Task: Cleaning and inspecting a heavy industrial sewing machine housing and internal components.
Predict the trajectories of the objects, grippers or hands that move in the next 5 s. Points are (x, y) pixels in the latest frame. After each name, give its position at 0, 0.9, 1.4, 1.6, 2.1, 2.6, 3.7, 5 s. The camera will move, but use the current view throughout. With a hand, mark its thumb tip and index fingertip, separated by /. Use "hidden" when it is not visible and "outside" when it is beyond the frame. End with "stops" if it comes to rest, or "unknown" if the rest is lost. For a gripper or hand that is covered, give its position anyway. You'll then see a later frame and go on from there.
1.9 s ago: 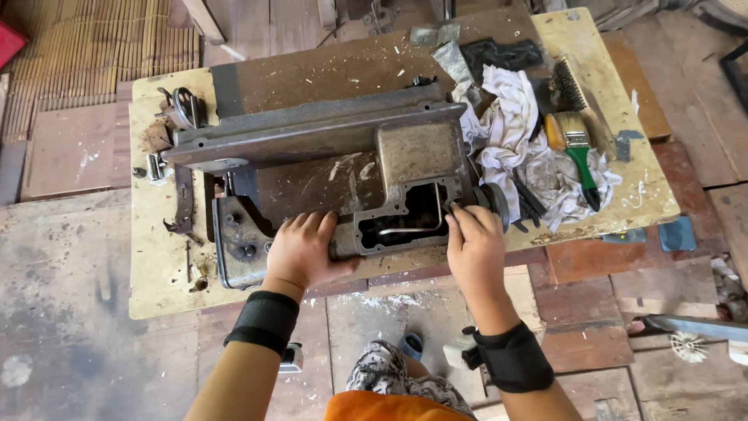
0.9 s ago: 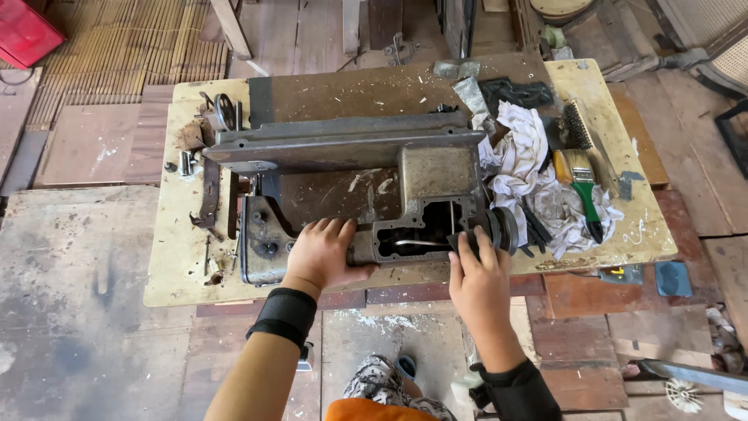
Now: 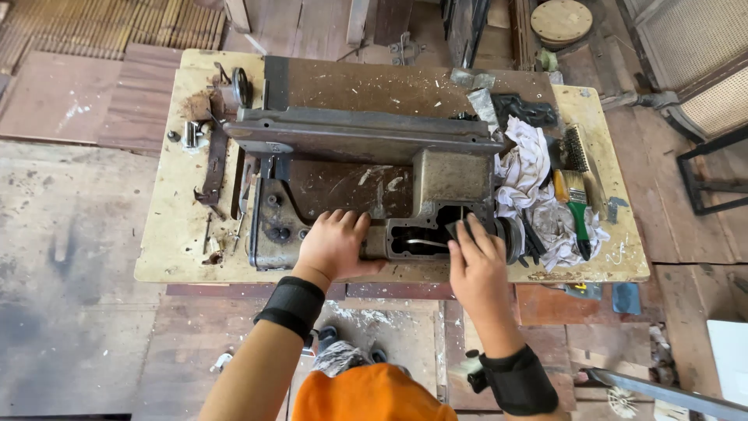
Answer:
small gray sandpaper piece: (458, 229) (446, 199) (403, 221) (381, 221) (386, 219) (398, 218) (389, 215) (395, 219)
left hand: (383, 265)/(362, 217) (390, 264)/(368, 217) (391, 265)/(368, 217) (393, 263)/(367, 217) (394, 263)/(368, 221) (396, 264)/(369, 220) (395, 260)/(369, 219) (396, 255)/(377, 197)
right hand: (452, 244)/(458, 226) (446, 215)/(445, 200) (403, 233)/(402, 215) (385, 236)/(381, 220) (389, 236)/(385, 219) (398, 238)/(397, 219) (391, 221)/(391, 207) (398, 238)/(397, 213)

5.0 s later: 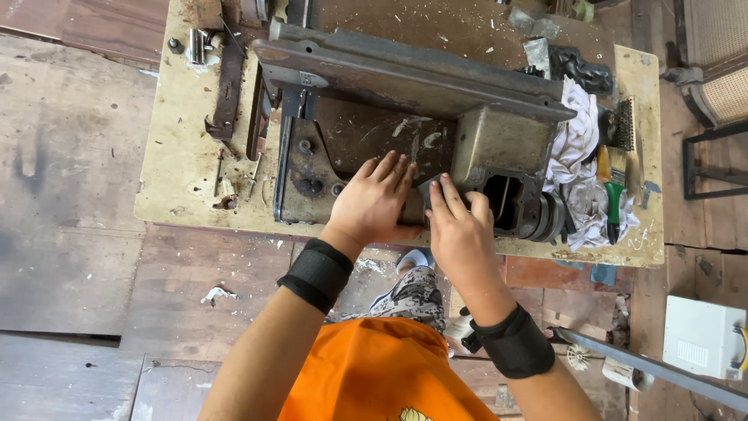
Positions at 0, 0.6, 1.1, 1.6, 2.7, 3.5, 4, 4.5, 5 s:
small gray sandpaper piece: (429, 191) (434, 184) (434, 179) (433, 181) (428, 173) (430, 173) (427, 179) (438, 179) (441, 176)
left hand: (419, 228)/(409, 161) (421, 232)/(401, 171) (417, 232)/(400, 177) (414, 227)/(397, 180) (413, 227)/(396, 178) (414, 229)/(397, 169) (415, 226)/(398, 174) stops
right hand: (429, 212)/(433, 184) (430, 198)/(437, 172) (441, 192)/(438, 175) (437, 192)/(432, 176) (436, 176)/(436, 170) (442, 181)/(434, 160) (435, 188)/(428, 174) (442, 188)/(437, 173) (444, 181)/(438, 170)

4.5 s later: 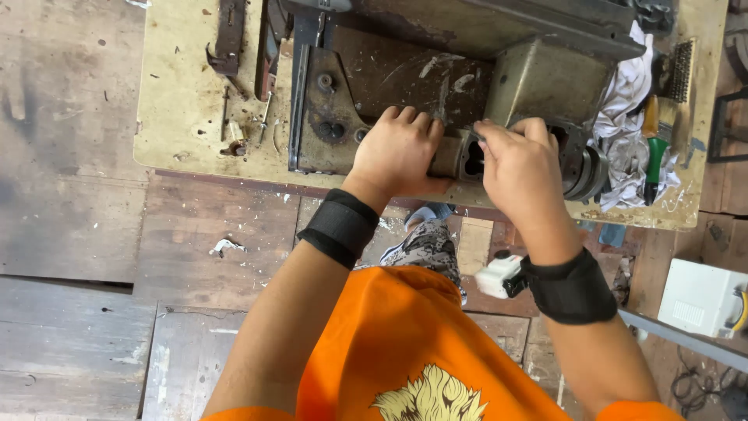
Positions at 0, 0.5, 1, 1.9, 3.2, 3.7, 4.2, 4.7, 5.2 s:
small gray sandpaper piece: (476, 132) (479, 128) (482, 130) (648, 162) (648, 157) (530, 199) (466, 205) (468, 195) (467, 171)
left hand: (446, 185)/(428, 127) (446, 184)/(428, 126) (447, 183)/(426, 123) (483, 193)/(480, 133) (450, 172)/(446, 133) (441, 190)/(442, 129) (431, 194)/(438, 132) (439, 194)/(444, 136) (441, 181)/(442, 139)
right hand: (480, 143)/(476, 125) (482, 135)/(476, 121) (481, 138)/(475, 122) (670, 162)/(655, 151) (654, 161)/(649, 145) (512, 201)/(518, 196) (453, 192)/(464, 191) (452, 184)/(466, 178) (455, 161)/(470, 164)

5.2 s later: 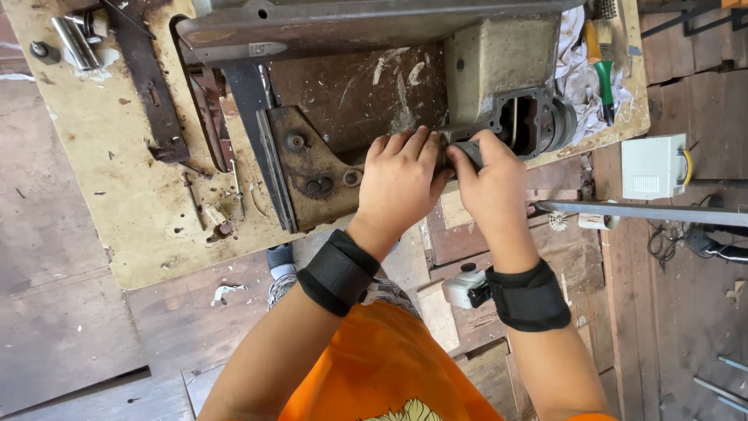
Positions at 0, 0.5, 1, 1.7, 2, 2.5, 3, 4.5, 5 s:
small gray sandpaper piece: (467, 154) (460, 156) (461, 154) (480, 214) (470, 199) (475, 185) (473, 184) (526, 174) (511, 181)
left hand: (446, 172)/(432, 131) (443, 176)/(432, 130) (447, 178)/(433, 130) (443, 202)/(456, 122) (441, 193)/(462, 126) (456, 183)/(466, 125) (458, 174)/(465, 122) (452, 176)/(457, 126) (450, 175)/(454, 124)
right hand: (453, 148)/(468, 146) (448, 145)/(464, 147) (447, 145)/(466, 146) (465, 205)/(465, 204) (451, 185)/(448, 185) (456, 169)/(452, 178) (461, 168)/(459, 175) (510, 155)/(498, 167) (497, 159)/(485, 171)

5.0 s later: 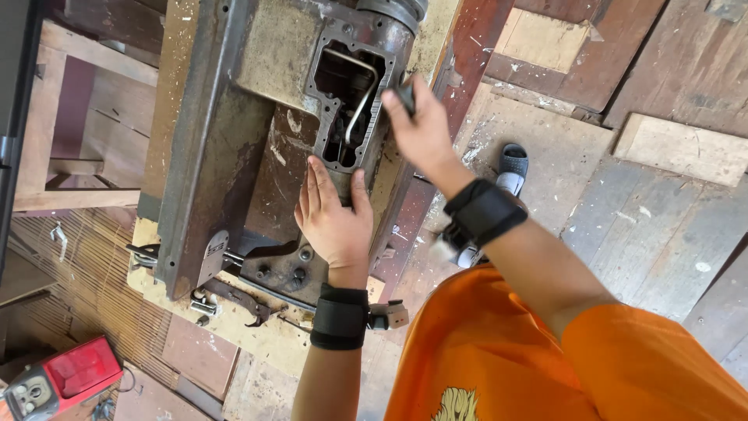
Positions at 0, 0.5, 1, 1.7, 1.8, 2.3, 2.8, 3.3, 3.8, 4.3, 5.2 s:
small gray sandpaper piece: (403, 99) (391, 115) (403, 75) (401, 69) (400, 65) (412, 1) outside outside stops
left hand: (357, 172)/(308, 156) (357, 171)/(309, 155) (343, 198)/(304, 191) (326, 219)/(324, 220) (327, 219)/(325, 218) (319, 213)/(321, 219) (310, 209)/(308, 214) (310, 210)/(325, 229) (331, 220)/(346, 235) (348, 215)/(363, 228) (339, 213)/(361, 227)
right hand: (383, 98)/(401, 105) (379, 116)/(396, 110) (402, 86)/(410, 83) (402, 89)/(414, 88) (401, 88)/(412, 89) (409, 24)/(423, 16) outside outside outside (290, 7)/outside outside

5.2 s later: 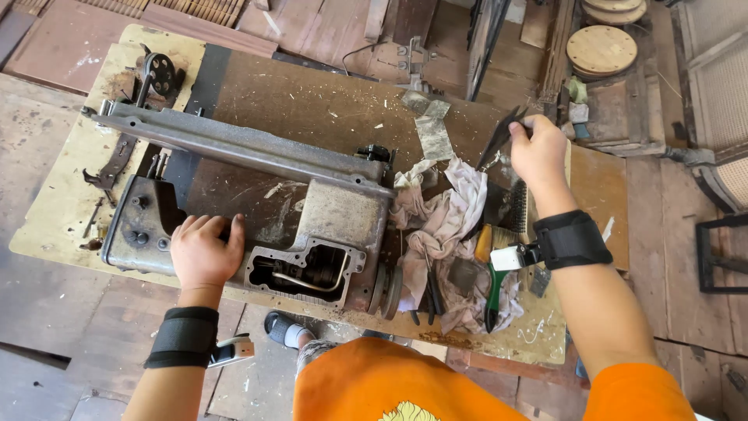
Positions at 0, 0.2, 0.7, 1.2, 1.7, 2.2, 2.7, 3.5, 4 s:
black wrinkled sheet: (500, 140) (497, 153) (373, 268) (253, 243) (238, 245) (301, 249) (289, 246) (200, 207) (177, 231)
white rag: (442, 222) (442, 222) (442, 222) (442, 222) (442, 222) (442, 222) (443, 200) (294, 237) (291, 252)
left hand: (238, 216)/(225, 239) (236, 214)/(223, 236) (242, 202)/(228, 208) (244, 287)/(232, 197) (259, 277)/(263, 195) (269, 278)/(274, 203) (261, 282)/(272, 208) (268, 267)/(273, 187) (259, 271)/(270, 191)
right hand: (512, 124)/(521, 125) (515, 135)/(521, 135) (423, 224)/(433, 218) (314, 231)/(321, 234) (308, 236)/(320, 233) (448, 248)/(468, 230) (489, 205)/(498, 205) (284, 264)/(280, 248) (306, 242)/(310, 242)

